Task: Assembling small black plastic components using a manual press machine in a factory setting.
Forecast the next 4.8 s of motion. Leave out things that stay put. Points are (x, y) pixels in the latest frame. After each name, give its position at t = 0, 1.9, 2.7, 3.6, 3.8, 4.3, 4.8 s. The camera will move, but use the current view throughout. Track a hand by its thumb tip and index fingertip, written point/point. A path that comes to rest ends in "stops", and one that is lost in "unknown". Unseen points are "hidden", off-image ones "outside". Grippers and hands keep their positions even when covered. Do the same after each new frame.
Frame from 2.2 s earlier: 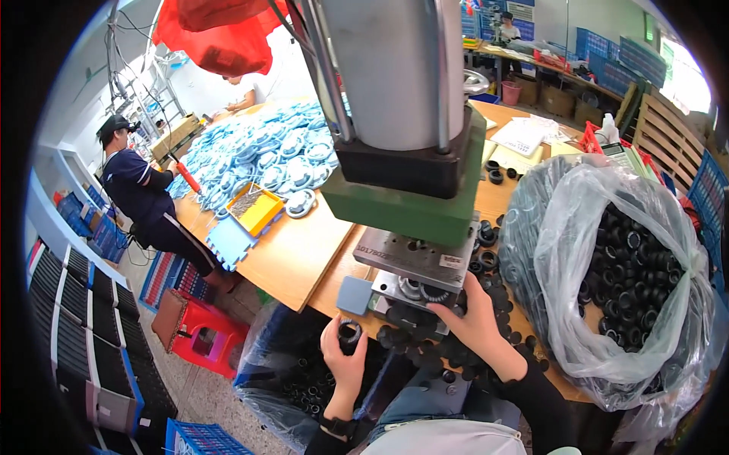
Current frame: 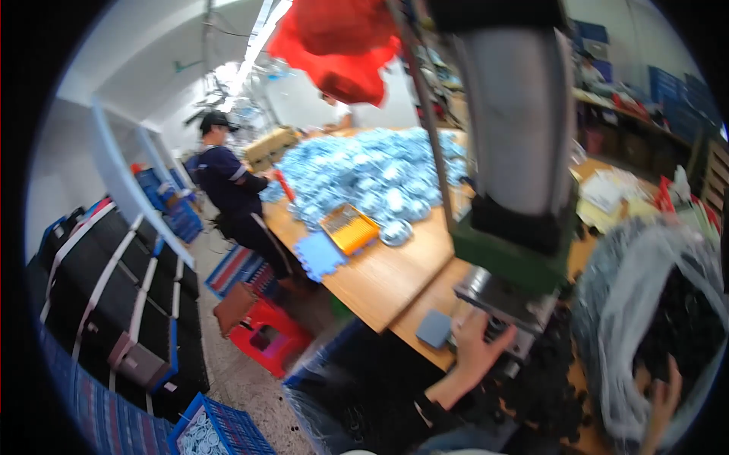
black plastic wheel cap: hidden hidden (612, 364) (491, 345) (479, 341) (450, 330) (449, 333)
left hand: (512, 328)/(499, 317) (443, 334)/(435, 313) (467, 335)/(449, 315) (429, 339)/(426, 323) (423, 340)/(424, 329) (421, 338)/(425, 323) (430, 331)/(426, 313)
right hand: (653, 386)/(673, 362) (690, 359)/(701, 348) (619, 371)/(631, 340) (486, 338)/(497, 324) (516, 378)/(545, 348) (630, 344)/(638, 335) (643, 338)/(652, 340)

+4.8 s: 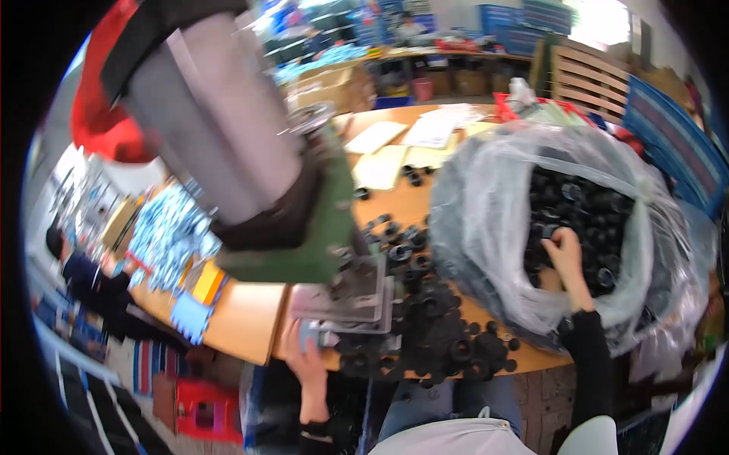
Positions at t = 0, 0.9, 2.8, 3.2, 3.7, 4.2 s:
black plastic wheel cap: (551, 234) (404, 312) (356, 319) (315, 383) hidden hidden
left hand: (309, 336)/(298, 321) (345, 338)/(314, 329) (371, 313)/(341, 303) (326, 382)/(294, 380) (325, 345)/(315, 330) (308, 341)/(301, 329)
right hand: (546, 243)/(557, 241) (396, 328)/(403, 294) (519, 289)/(516, 273) (361, 330)/(361, 303) (355, 338)/(363, 314) (638, 343)/(631, 337)

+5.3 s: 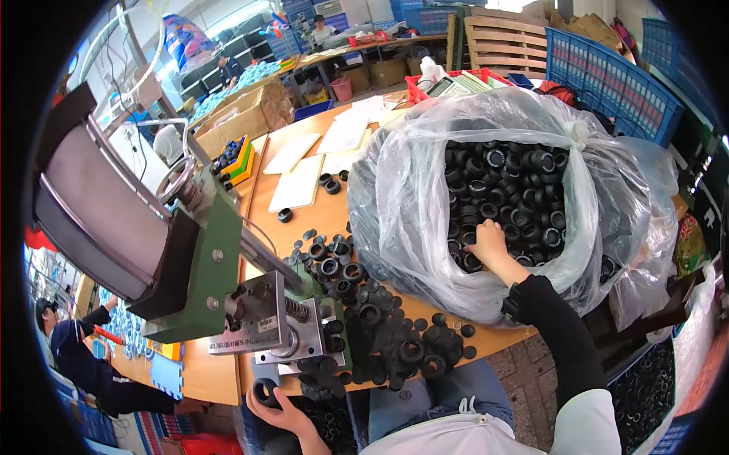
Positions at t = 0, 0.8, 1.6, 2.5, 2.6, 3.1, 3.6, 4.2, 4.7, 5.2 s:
black plastic wheel cap: hidden (304, 346) hidden (282, 357) (279, 375) hidden hidden hidden hidden hidden
black plastic wheel cap: hidden hidden hidden (442, 253) (380, 317) (291, 351) (283, 350) (271, 355) (273, 357) hidden
left hand: (272, 388)/(253, 387) (283, 400)/(267, 398) (275, 378)/(257, 364) (294, 349)/(268, 344) (292, 370)/(264, 367) (290, 411)/(270, 410) (283, 371)/(273, 359) (283, 342)/(251, 332) (287, 343)/(265, 338) (284, 422)/(267, 426)
right hand: (467, 249)/(477, 235) (301, 357)/(295, 335) (435, 276)/(441, 260) (442, 274)/(448, 241) (391, 335)/(386, 290) (289, 352)/(284, 333) (310, 385)/(303, 325) (474, 240)/(478, 226) (464, 222)/(473, 204) (479, 216)/(470, 204)

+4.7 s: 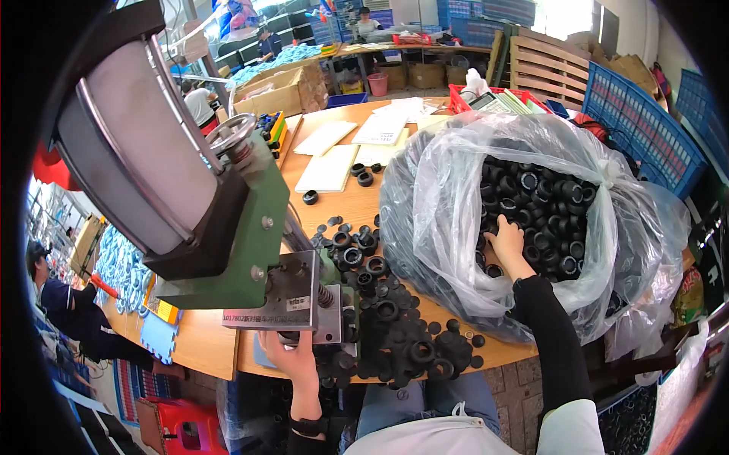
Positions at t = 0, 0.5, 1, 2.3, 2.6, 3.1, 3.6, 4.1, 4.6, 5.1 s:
black plastic wheel cap: hidden (498, 228) (374, 321) hidden (278, 336) (276, 351) hidden hidden hidden hidden
black plastic wheel cap: hidden hidden hidden hidden hidden hidden (328, 334) (307, 330) (299, 330) (290, 329)
left hand: (301, 324)/(278, 316) (275, 404)/(256, 405) (289, 383)/(277, 379) (277, 351)/(264, 339) (286, 317)/(264, 306) (287, 354)/(261, 346) (297, 398)/(270, 394) (287, 359)/(272, 345) (272, 354)/(267, 341) (311, 311)/(283, 303)
right hand: (490, 235)/(501, 219) (506, 232)/(500, 219) (385, 316)/(381, 304) outside (569, 375)/(554, 379) (488, 244)/(494, 226) (329, 344)/(323, 318) (305, 350)/(315, 321) (513, 250)/(519, 232) (513, 259)/(519, 239)

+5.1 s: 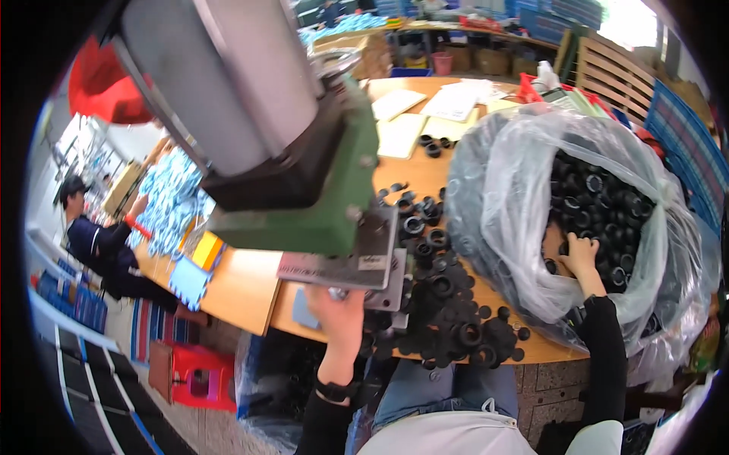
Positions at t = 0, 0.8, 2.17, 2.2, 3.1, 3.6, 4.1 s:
black plastic wheel cap: (567, 247) (363, 299) (321, 294) (322, 297) (305, 364) hidden hidden
black plastic wheel cap: hidden hidden (541, 264) (542, 265) (392, 297) (364, 294) hidden
left hand: (363, 276)/(335, 264) (316, 369)/(285, 361) (341, 275)/(314, 260) (341, 275)/(314, 261) (310, 360)/(296, 356) (311, 318)/(298, 304) (304, 312)/(299, 301)
right hand: (560, 259)/(570, 240) (351, 300)/(353, 279) (537, 275)/(538, 258) (536, 276)/(539, 258) (385, 316)/(399, 274) (349, 298)/(362, 285) (523, 284)/(538, 265)

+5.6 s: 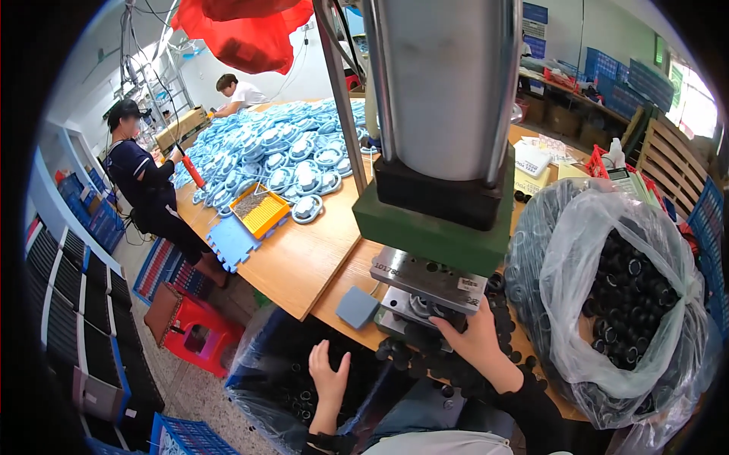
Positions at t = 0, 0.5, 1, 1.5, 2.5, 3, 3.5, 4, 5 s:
black plastic wheel cap: (449, 316) (423, 312) (408, 308) (394, 303) hidden hidden hidden hidden hidden
black plastic wheel cap: hidden hidden hidden (605, 315) (426, 311) (419, 308) (413, 306) hidden hidden
black plastic wheel cap: hidden hidden hidden hidden hidden hidden hidden (511, 325) (429, 307)
left hand: (347, 356)/(326, 342) (365, 315)/(354, 295) (351, 308)/(351, 291) (414, 296)/(399, 279) (355, 333)/(349, 314) (358, 317)/(354, 301) (432, 302)/(416, 287) (408, 326)/(377, 302) (355, 346)/(335, 329)
right hand: (437, 321)/(446, 293) (410, 311)/(425, 296) (576, 322)/(586, 314) (597, 318)/(613, 308) (413, 319)/(429, 292) (581, 326)/(589, 317) (577, 316)/(584, 301) (505, 340)/(519, 307) (415, 306)/(431, 288)

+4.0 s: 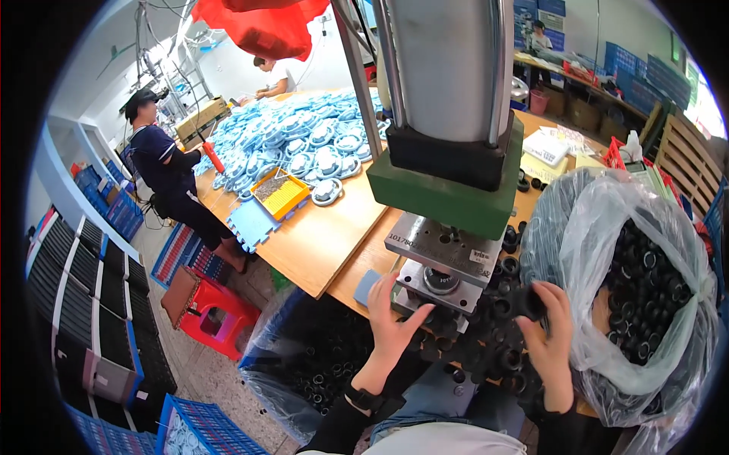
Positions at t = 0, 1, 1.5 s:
black plastic wheel cap: (529, 303) (448, 282) (453, 287)
left hand: (427, 303)/(398, 277) (373, 324)/(354, 306) (401, 299)/(405, 281)
right hand: (522, 320)/(537, 286) (435, 281)/(451, 265) (463, 329)/(500, 289)

